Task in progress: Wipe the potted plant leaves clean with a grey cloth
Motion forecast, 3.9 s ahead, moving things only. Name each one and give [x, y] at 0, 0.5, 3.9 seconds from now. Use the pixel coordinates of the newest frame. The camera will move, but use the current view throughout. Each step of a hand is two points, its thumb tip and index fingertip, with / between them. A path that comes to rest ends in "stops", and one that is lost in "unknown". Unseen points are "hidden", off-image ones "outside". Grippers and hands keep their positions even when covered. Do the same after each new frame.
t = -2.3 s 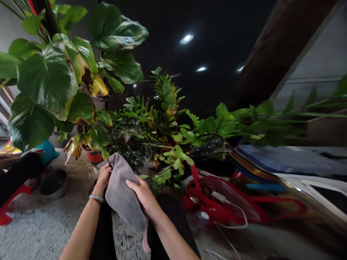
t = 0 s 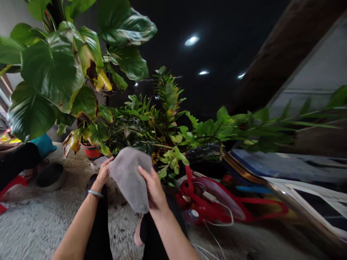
grey cloth: [131, 178] [124, 184] [121, 159]
left hand: [115, 164]/[115, 159] [115, 165]/[116, 160] [109, 160]/[109, 154]
right hand: [138, 167]/[138, 162] [131, 171]/[131, 166] [125, 159]/[124, 153]

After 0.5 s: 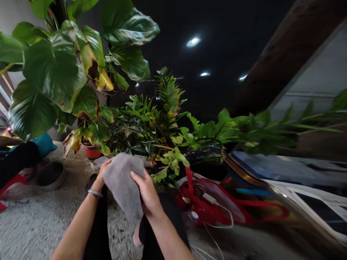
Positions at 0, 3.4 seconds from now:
grey cloth: [125, 184] [122, 159]
left hand: [115, 165]/[116, 160] [109, 161]/[110, 154]
right hand: [131, 171]/[131, 166] [126, 160]/[124, 153]

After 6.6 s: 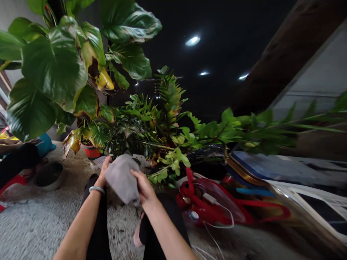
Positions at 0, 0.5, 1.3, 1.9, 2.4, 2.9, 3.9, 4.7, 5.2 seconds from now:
grey cloth: [123, 178] [121, 170] [135, 196] [141, 206] [162, 156] [157, 192] [155, 193] [155, 152] [147, 153]
left hand: [116, 166]/[114, 158] [116, 164]/[115, 156] [136, 201]/[130, 180] [141, 196]/[132, 181] [162, 156]/[156, 139] [161, 184]/[163, 171] [160, 180]/[156, 174] [157, 149]/[149, 141] [148, 150]/[143, 142]
right hand: [131, 167]/[130, 165] [125, 165]/[125, 161] [140, 198]/[142, 195] [163, 186]/[161, 183] [185, 158]/[170, 161] [166, 154]/[169, 157] [165, 159]/[167, 161] stops

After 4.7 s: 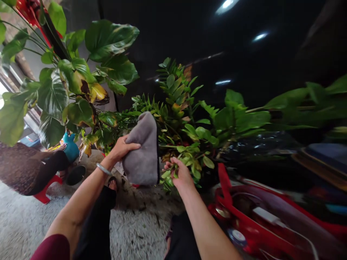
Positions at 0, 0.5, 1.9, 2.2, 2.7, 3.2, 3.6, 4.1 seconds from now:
grey cloth: [142, 151] [133, 152] [104, 169] [111, 150] [106, 148] [107, 148] [124, 171] [135, 181]
left hand: [140, 148]/[139, 141] [132, 149]/[131, 142] [102, 161]/[100, 156] [109, 152]/[107, 148] [105, 147]/[103, 143] [106, 145]/[104, 143] [126, 162]/[124, 156] [142, 172]/[145, 165]

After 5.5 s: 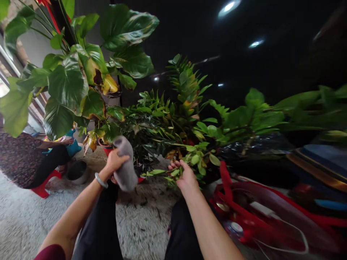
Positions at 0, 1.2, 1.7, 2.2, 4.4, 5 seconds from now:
grey cloth: [125, 164] [120, 177] [126, 181] [134, 170] [156, 182] [154, 191]
left hand: [129, 158]/[126, 154] [123, 165]/[121, 161] [131, 172]/[130, 167] [138, 164]/[135, 160] [169, 177]/[168, 173] [160, 181]/[163, 177]

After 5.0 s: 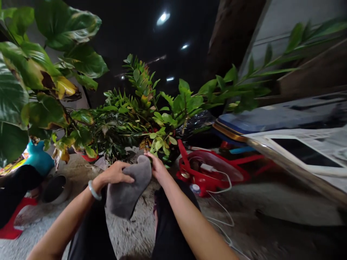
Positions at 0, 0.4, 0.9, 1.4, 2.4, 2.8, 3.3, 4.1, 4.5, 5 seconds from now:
grey cloth: [128, 187] [111, 164] [92, 139] [88, 142] [123, 160] [117, 171] [119, 161] [94, 171] [108, 186] [105, 178]

